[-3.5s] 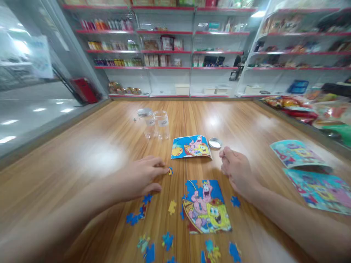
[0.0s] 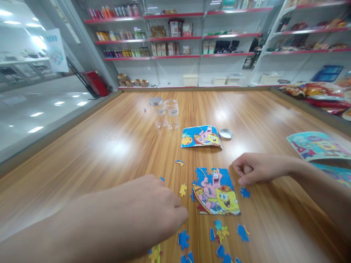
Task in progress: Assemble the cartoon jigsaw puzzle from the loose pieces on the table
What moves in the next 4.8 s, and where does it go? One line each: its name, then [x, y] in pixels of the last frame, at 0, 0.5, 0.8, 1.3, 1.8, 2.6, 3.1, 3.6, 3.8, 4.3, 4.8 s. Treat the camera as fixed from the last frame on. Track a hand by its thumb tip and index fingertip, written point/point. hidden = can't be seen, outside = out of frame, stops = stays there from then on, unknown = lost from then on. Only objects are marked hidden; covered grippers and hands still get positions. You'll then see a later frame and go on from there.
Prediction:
blue puzzle piece with pale edge: [184, 239] [187, 241] [188, 234] [191, 225] stops

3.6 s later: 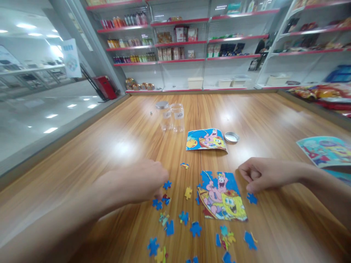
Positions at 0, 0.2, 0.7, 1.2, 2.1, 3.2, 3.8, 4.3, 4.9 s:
left hand: [159, 199]/[155, 192] [156, 235]/[156, 236] [169, 229]/[174, 238] outside [202, 214]/[223, 200] [195, 182]/[208, 177] [194, 179]/[205, 176] [190, 165]/[197, 167] [189, 173]/[204, 175]
right hand: [248, 193]/[254, 186] [249, 193]/[254, 186] [249, 195]/[254, 186] [252, 197]/[253, 188] outside/[263, 249] unknown

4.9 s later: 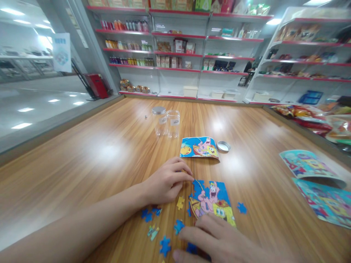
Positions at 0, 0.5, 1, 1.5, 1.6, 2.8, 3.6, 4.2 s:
small blue puzzle piece: [242, 208] [242, 208] [242, 208] hidden hidden [242, 221] [240, 204] [210, 175]
plain blue knobbed puzzle piece: [166, 246] [164, 248] [172, 245] [174, 242] stops
left hand: [183, 181]/[197, 183] [182, 178]/[195, 182] [168, 164]/[181, 165] [179, 173]/[185, 172] [180, 174]/[187, 172] [184, 200]/[203, 198] [184, 200]/[203, 198] [186, 203]/[205, 199]
right hand: outside/[178, 253] outside/[174, 255] outside/[176, 255] [216, 197]/[208, 188] [216, 194]/[210, 185] [249, 227]/[259, 220] [243, 210]/[246, 206] [210, 172]/[208, 172]

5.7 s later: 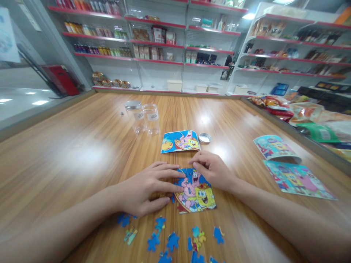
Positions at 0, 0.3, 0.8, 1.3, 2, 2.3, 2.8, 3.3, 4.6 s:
left hand: [168, 200]/[186, 192] [167, 200]/[186, 192] [168, 199]/[186, 192] [167, 200]/[186, 192] [167, 200]/[186, 192] [167, 199]/[185, 193] [167, 200]/[185, 193] [167, 200]/[185, 193] [166, 191]/[180, 184]
right hand: [195, 163]/[190, 166] [196, 165]/[188, 165] [193, 170]/[191, 169] [201, 160]/[192, 162] [202, 168]/[189, 167] [201, 169]/[188, 167] [199, 169]/[189, 169] [202, 173]/[189, 157] [211, 164]/[206, 172]

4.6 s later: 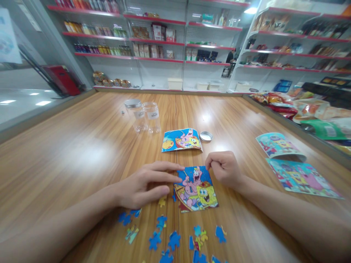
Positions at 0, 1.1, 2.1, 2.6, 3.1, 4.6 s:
left hand: [167, 189]/[182, 183] [166, 166]/[161, 176] [166, 177]/[161, 183] [167, 176]/[161, 180] [167, 177]/[160, 181] [169, 183]/[162, 190]
right hand: [213, 162]/[207, 171] [197, 187]/[187, 185] [194, 186]/[187, 184] [193, 183]/[187, 182] [193, 181]/[187, 180] [196, 181]/[190, 179]

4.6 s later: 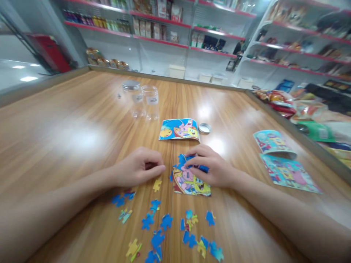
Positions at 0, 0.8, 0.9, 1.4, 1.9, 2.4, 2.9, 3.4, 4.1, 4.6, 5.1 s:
left hand: [164, 169]/[156, 176] [165, 169]/[159, 175] [165, 169]/[158, 175] [163, 159]/[168, 158] [162, 156]/[164, 158] [153, 145]/[155, 147] [155, 152]/[158, 154] [156, 160]/[157, 158] [157, 160]/[157, 158] [157, 159]/[156, 158] [157, 160]/[153, 160]
right hand: [191, 170]/[184, 167] [192, 170]/[184, 168] [192, 169]/[184, 167] [192, 165]/[184, 166] [202, 155]/[196, 154] [200, 153]/[201, 159] [196, 164]/[190, 162] [193, 168]/[190, 168] [196, 163]/[194, 164] [198, 159]/[200, 164] [199, 159]/[199, 164]

